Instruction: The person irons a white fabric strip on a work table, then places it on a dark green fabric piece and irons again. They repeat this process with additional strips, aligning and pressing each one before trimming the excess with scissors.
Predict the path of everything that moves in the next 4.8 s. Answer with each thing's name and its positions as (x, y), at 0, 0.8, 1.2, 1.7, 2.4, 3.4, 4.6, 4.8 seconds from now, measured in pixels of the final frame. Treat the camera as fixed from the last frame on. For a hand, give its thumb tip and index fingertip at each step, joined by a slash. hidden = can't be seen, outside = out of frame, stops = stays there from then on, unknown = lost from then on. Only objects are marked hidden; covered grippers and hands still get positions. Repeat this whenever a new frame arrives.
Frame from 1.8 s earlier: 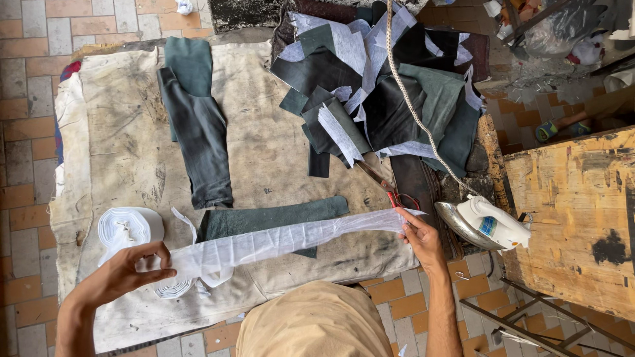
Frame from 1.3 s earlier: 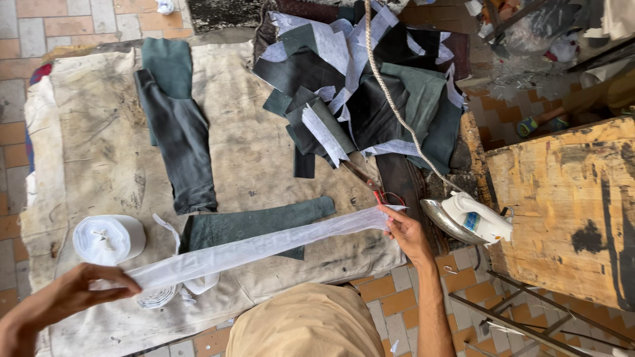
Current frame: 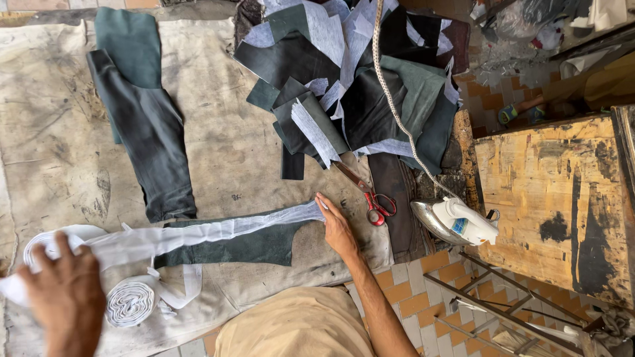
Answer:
white fabric strip: (184, 236) (238, 226) (236, 228) (210, 231) (250, 229) (249, 225) (260, 218) (259, 219)
left hand: (85, 267)/(86, 246) (236, 236)/(232, 214) (236, 241)/(232, 206) (269, 215)/(261, 193) (253, 227)/(239, 221) (250, 224)/(233, 212) (243, 227)/(255, 210) (242, 227)/(249, 213)
right hand: (324, 217)/(313, 190) (326, 216)/(312, 191) (329, 217)/(314, 190) (321, 221)/(302, 200) (332, 212)/(316, 189) (314, 206)/(298, 184) (301, 205)/(307, 200) (295, 209)/(306, 199)

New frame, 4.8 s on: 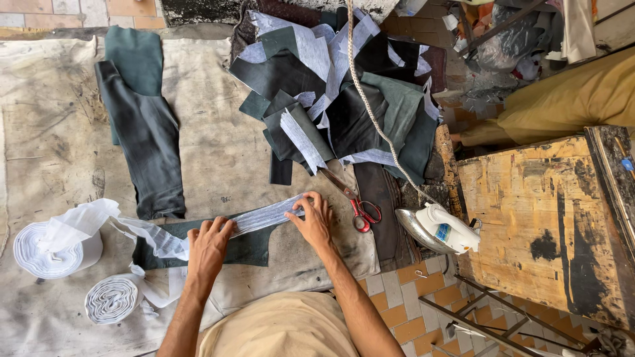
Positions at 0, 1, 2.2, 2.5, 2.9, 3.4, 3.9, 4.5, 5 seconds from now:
white fabric strip: (246, 222) (245, 221) (237, 222) (234, 222) (192, 241) (191, 235) (191, 231) (197, 234) (201, 233)
white corded clothes iron: (438, 229) (438, 229) (434, 232) (342, 220) (305, 210) (303, 212) (307, 215) stops
left hand: (229, 229)/(236, 216) (222, 230)/(258, 202) (227, 223)/(259, 201) (228, 226)/(256, 202) (230, 239)/(242, 207) (196, 250)/(182, 240) (172, 244)/(166, 245) (161, 249)/(152, 252) (161, 247)/(152, 250)
right hand: (281, 214)/(293, 205) (284, 221)/(294, 197) (415, 229)/(436, 223) (325, 227)/(331, 207) (292, 226)/(303, 214) (291, 231)/(296, 217) (296, 234)/(301, 221) stops

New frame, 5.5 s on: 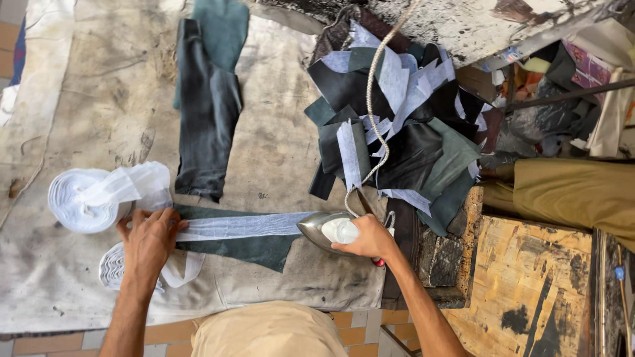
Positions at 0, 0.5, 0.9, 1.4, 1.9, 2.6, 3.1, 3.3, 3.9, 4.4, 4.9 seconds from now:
white fabric strip: (236, 227) (217, 228) (181, 233) (158, 225) (158, 225) (158, 225) (158, 225) (158, 225) (158, 225) (158, 225) (166, 197)
dark green fabric piece: (248, 248) (248, 248) (248, 248) (248, 248) (248, 248) (248, 248) (248, 248) (257, 245) (288, 281) (315, 291) (316, 262)
white corded clothes iron: (342, 233) (308, 222) (309, 220) (313, 225) (378, 271) (461, 277) stops
left hand: (188, 222)/(176, 220) (190, 227)/(175, 228) (215, 308)/(224, 300) (185, 252)/(203, 219) (202, 251)/(207, 212) (209, 245)/(207, 211) (206, 251)/(208, 213) (206, 252)/(207, 214) (219, 259)/(202, 215) (239, 256)/(238, 247) (240, 241)/(239, 217)
right hand: (335, 246)/(345, 233) (300, 244)/(310, 232) (297, 241)/(310, 232) (294, 242)/(309, 230) (360, 278)/(369, 256) (447, 259)/(455, 234) (305, 230)/(315, 219) (307, 232)/(320, 207) (344, 296)/(341, 305) (372, 295)/(376, 286) (361, 230)/(385, 221)

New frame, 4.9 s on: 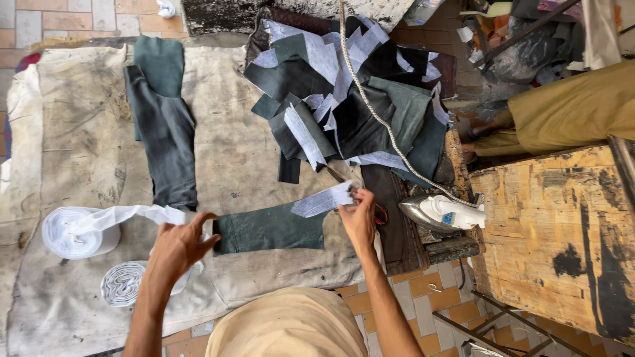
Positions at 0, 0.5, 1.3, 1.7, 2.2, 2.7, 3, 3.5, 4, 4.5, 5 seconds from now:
white fabric strip: (139, 212) (193, 246) (254, 219) (282, 216) (304, 227) (332, 229) (324, 243) (285, 241) (249, 239) (253, 240) (257, 247)
large roll of white fabric tape: (78, 232) (78, 232) (78, 232) (134, 215) (120, 224) (96, 228) stops
left hand: (219, 238)/(214, 218) (220, 259)/(201, 215) (161, 236)/(155, 223) (160, 244)/(130, 197) (131, 239)/(113, 191) (100, 236)/(87, 185) (236, 259)/(245, 221) (179, 262)/(167, 251) (190, 271)/(196, 236) (221, 244)/(218, 235) (203, 245)/(200, 242)
right hand: (338, 202)/(357, 186) (239, 272)/(233, 251) (369, 222)/(363, 212) (403, 225)/(398, 211) (454, 222)/(452, 215) (514, 237)/(524, 209) (525, 247)/(533, 219) (425, 229)/(420, 223) (341, 250)/(346, 231) (325, 238)/(332, 234) (336, 237)/(337, 231)

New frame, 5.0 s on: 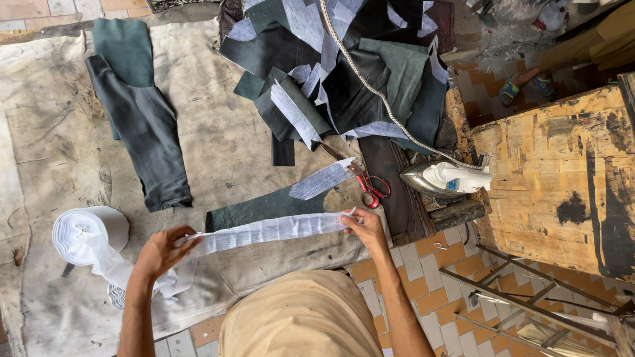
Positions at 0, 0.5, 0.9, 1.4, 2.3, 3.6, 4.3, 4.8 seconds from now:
white fabric strip: (258, 232) (245, 227) (241, 231) (256, 231) (267, 228) (249, 231) (255, 216) (254, 212)
left hand: (203, 237)/(199, 234) (188, 229)/(177, 228) (191, 234)/(176, 234) (211, 248)/(233, 220) (266, 240)/(258, 209) (191, 243)/(180, 230) (201, 229)/(190, 225) (200, 223)/(187, 224)
right hand: (338, 214)/(338, 207) (328, 208)/(325, 208) (326, 214)/(333, 212) (325, 215)/(337, 210) (317, 241)/(319, 206) (317, 216)/(325, 201) (319, 180)/(322, 179) (317, 178)/(326, 174)

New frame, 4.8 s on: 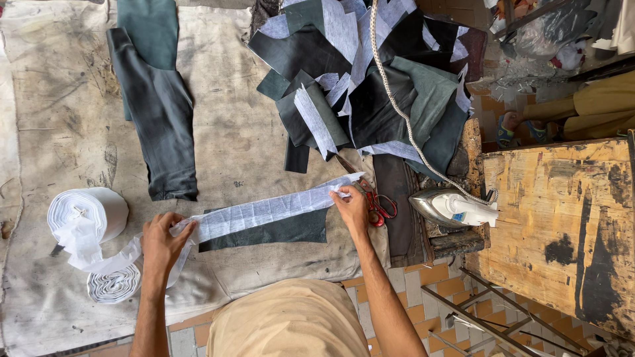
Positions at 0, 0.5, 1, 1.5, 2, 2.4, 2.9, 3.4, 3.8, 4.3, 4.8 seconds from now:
white fabric strip: (258, 213) (255, 215) (252, 215) (236, 213) (236, 211) (233, 213) (239, 212) (238, 214) (239, 214) (236, 212) (219, 213)
white corded clothes iron: (453, 208) (453, 208) (453, 208) (453, 208) (453, 208) (453, 208) (453, 208) (453, 208) (453, 208) (453, 222) (309, 202)
left hand: (202, 218)/(188, 216) (199, 221)/(173, 208) (191, 220)/(180, 217) (165, 214)/(148, 212) (168, 213)/(144, 206) (230, 226)/(236, 205) (231, 230)/(226, 207) (232, 229)/(226, 208) (231, 232)/(226, 209) (230, 229)/(223, 206) (233, 230)/(223, 204)
right hand: (327, 189)/(336, 185) (326, 187)/(335, 186) (325, 191)/(333, 188) (309, 196)/(319, 194) (308, 195)/(318, 198) (307, 195)/(317, 198) (312, 201)/(317, 193) (272, 229)/(269, 210) (401, 197)/(423, 180) (436, 217)/(449, 181) (300, 218)/(305, 186)

